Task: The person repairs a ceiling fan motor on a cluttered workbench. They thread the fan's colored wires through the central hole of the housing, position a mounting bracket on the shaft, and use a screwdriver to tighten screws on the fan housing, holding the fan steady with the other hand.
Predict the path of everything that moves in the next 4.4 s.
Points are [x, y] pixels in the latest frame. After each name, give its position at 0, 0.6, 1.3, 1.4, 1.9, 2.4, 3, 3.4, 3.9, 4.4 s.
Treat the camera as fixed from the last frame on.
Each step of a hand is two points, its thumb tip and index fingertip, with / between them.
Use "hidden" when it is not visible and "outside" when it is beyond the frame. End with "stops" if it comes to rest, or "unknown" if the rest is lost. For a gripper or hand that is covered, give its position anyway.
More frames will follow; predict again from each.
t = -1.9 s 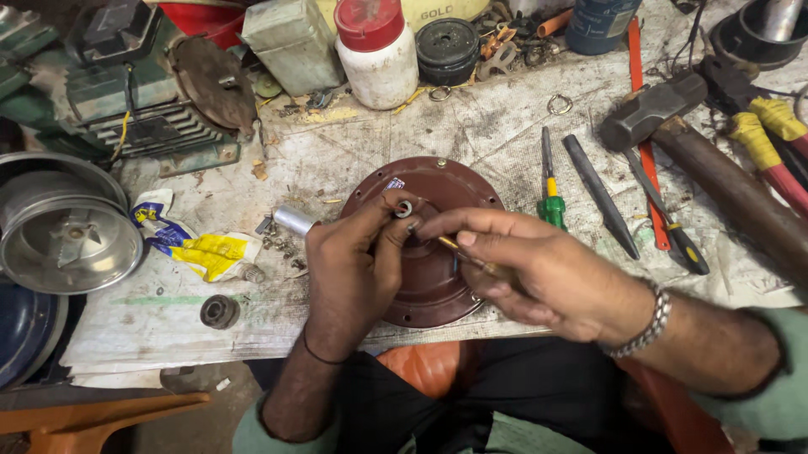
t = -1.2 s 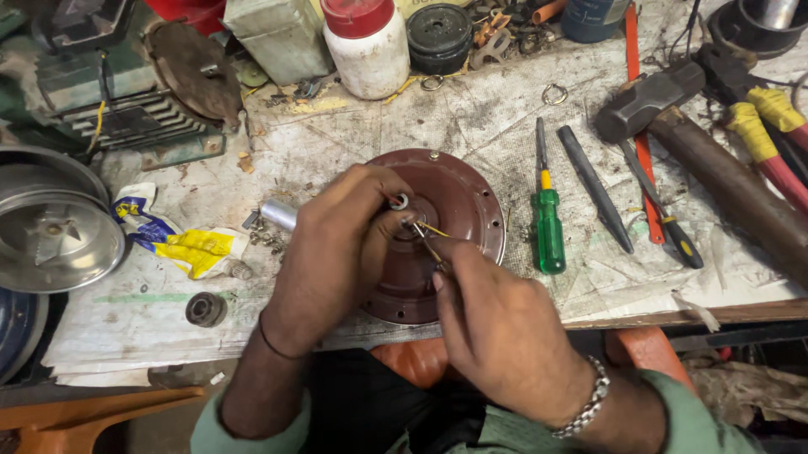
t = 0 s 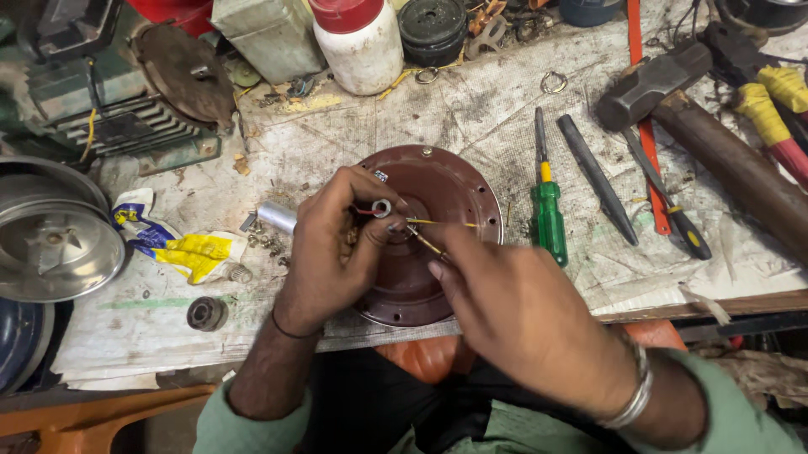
amber-handled tester screwdriver: [438, 251] [425, 250] [424, 229] [426, 228] [437, 223] [449, 225] [565, 190] [452, 212] [466, 204] hidden
bunch of colored fan wires: [436, 222] [440, 213] [432, 200] [437, 199] [443, 205] [424, 213] [444, 257] [423, 251] [396, 243] [359, 230]
left hand: [393, 213]/[385, 204] [394, 221]/[382, 211] [404, 218]/[391, 208] [409, 220]/[395, 209] [411, 217]/[409, 198] [411, 214]/[415, 195] [436, 223]/[418, 193] [422, 233]/[402, 193] [396, 264]/[394, 245] [322, 237]/[315, 235]
right hand: [440, 269]/[432, 228] [432, 292]/[418, 269] [452, 270]/[440, 223] [447, 260]/[439, 215] [447, 248]/[457, 212] [462, 245]/[482, 224] [535, 206]/[532, 182] [447, 239]/[432, 188] [420, 223]/[430, 189] [544, 176]/[552, 117]

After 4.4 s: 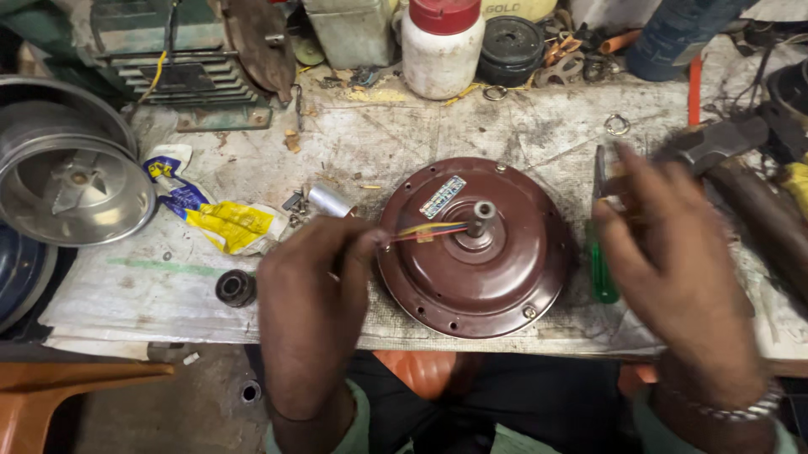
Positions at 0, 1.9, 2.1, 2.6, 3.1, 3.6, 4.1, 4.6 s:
amber-handled tester screwdriver: hidden hidden [682, 206] [592, 231] [603, 224] [646, 52] [612, 32] [620, 244]
bunch of colored fan wires: [427, 231] [428, 210] stops
translucent ring bracket with terminal block: [558, 71] [558, 71] [558, 71] [558, 71] [558, 71] [558, 71] [562, 66] [590, 286]
left hand: [372, 231]/[365, 227] [220, 247]/[193, 217] [287, 235]/[267, 203] [403, 287]/[372, 213] [419, 334]/[384, 214] [430, 331]/[394, 219] [438, 328]/[398, 227] [606, 328]/[569, 269]
right hand: [594, 213]/[610, 158] [656, 204]/[654, 155] [658, 211]/[656, 162] [634, 293]/[597, 215] [668, 297]/[619, 215] [620, 94]/[647, 67] [574, 64]/[586, 50] [579, 255]/[562, 251]

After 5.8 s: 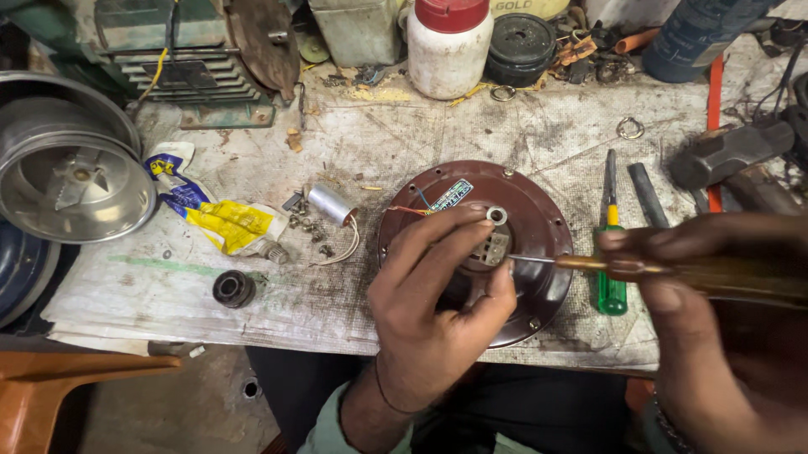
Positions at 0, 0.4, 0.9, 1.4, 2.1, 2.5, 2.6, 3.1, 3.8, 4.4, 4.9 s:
amber-handled tester screwdriver: [669, 270] [659, 260] [665, 268] [661, 263] [668, 267] [661, 275] [660, 270] [663, 270] [655, 284] [681, 275] [672, 264]
translucent ring bracket with terminal block: [492, 248] [492, 249] [499, 252] [499, 251] [501, 256] [501, 259] [501, 257] [501, 259] [500, 264] [506, 265] [508, 271]
left hand: [502, 268]/[482, 227] [509, 267]/[486, 231] [514, 272]/[485, 240] [514, 274]/[488, 241] [517, 278]/[489, 247] [513, 276]/[489, 250] [513, 276]/[488, 249] [513, 277]/[488, 251] [520, 289]/[486, 247] [514, 290]/[493, 253] [512, 303]/[500, 253]
right hand: [660, 261]/[692, 228] [652, 255]/[679, 229] [640, 261]/[663, 238] [661, 271]/[708, 229] [667, 268]/[691, 251] [648, 270]/[687, 228] [643, 254]/[686, 223] [634, 246]/[679, 216] [659, 293]/[678, 259] [689, 273]/[694, 237] [613, 278]/[637, 197]

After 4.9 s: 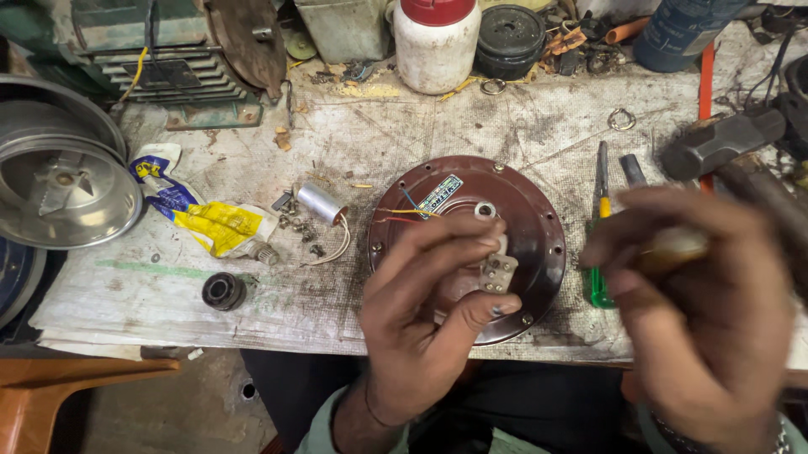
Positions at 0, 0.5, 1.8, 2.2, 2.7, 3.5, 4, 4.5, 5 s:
amber-handled tester screwdriver: [663, 256] [584, 281] [593, 313] [555, 310] [549, 331] [558, 298] [547, 280] [549, 279] [556, 273]
translucent ring bracket with terminal block: [497, 267] [496, 272] [480, 230] [471, 214] [448, 206] [439, 200] [385, 203] [366, 193] [375, 212]
left hand: [504, 298]/[491, 249] [492, 296]/[495, 255] [464, 274]/[442, 227] [454, 264]/[431, 223] [444, 255]/[427, 211] [439, 251]/[415, 211] [393, 246]/[364, 216] [384, 237]/[310, 189] [360, 240]/[348, 193]
right hand: [604, 271]/[626, 189] [528, 296]/[530, 262] [527, 294]/[545, 211] [509, 301]/[493, 228] [515, 331]/[472, 259] [517, 295]/[506, 211] [509, 295]/[511, 201] [510, 294]/[513, 192] [520, 289]/[525, 184]

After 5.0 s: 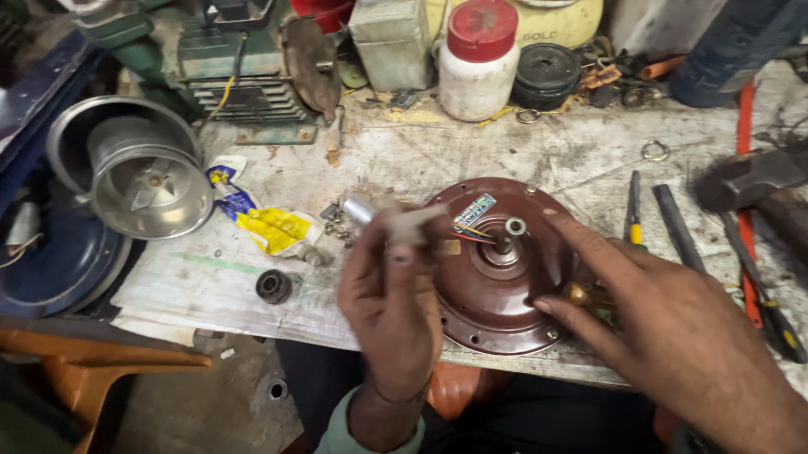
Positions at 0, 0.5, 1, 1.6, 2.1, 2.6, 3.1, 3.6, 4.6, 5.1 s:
amber-handled tester screwdriver: [586, 296] [617, 320] [613, 307] [622, 300] [630, 292] [639, 289] [639, 294] [658, 303] [636, 315] [630, 306]
translucent ring bracket with terminal block: [414, 226] [557, 270] [557, 272] [552, 269] [561, 263] [545, 242] [542, 238] [562, 257] [539, 283] [547, 294]
left hand: [399, 250]/[391, 207] [530, 289]/[535, 250] [530, 281]/[537, 247] [538, 287]/[523, 228] [534, 286]/[523, 234] [513, 273]/[499, 233] [517, 278]/[500, 239] [543, 308]/[526, 264] [562, 337]/[530, 247] [570, 349]/[535, 263]
right hand: [549, 310]/[557, 209] [560, 312]/[564, 226] [567, 308]/[570, 244] [576, 298]/[582, 250] [570, 294]/[582, 231] [575, 283]/[593, 209] [575, 286]/[597, 212] [591, 286]/[609, 213] [571, 303]/[561, 240] [579, 297]/[566, 248]

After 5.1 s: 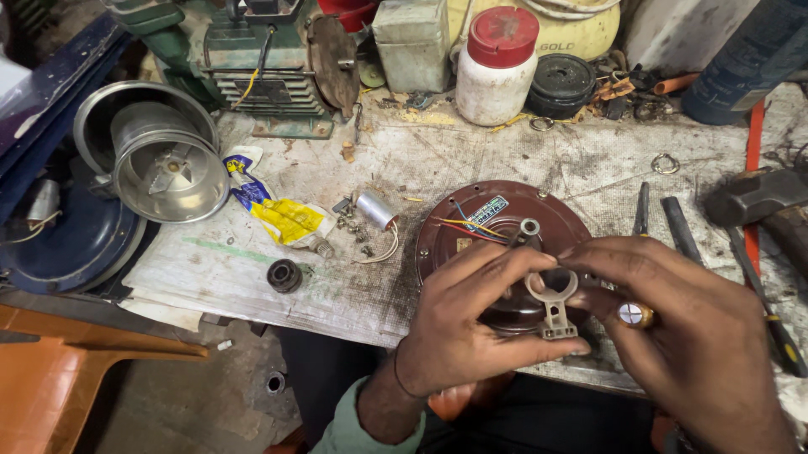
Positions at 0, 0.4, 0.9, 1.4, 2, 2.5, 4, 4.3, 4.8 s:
amber-handled tester screwdriver: [635, 314] [628, 316] [627, 308] [659, 311] [673, 306] [677, 303] [677, 296] [677, 296] [672, 291]
translucent ring bracket with terminal block: [554, 298] [554, 298] [553, 295] [447, 247] [407, 218] [407, 215] [382, 210] [374, 197] hidden
left hand: [575, 353]/[545, 267] [568, 355]/[547, 267] [570, 351]/[544, 266] [488, 270]/[431, 213] [438, 234]/[390, 197] [436, 230]/[392, 192] [415, 225]/[373, 184] [389, 221]/[338, 160] [382, 207]/[295, 149]
right hand: [585, 303]/[575, 254] [593, 306]/[582, 252] [590, 303]/[580, 248] [591, 287]/[591, 233] [604, 282]/[597, 229] [609, 281]/[603, 234] [609, 278]/[605, 227] stops

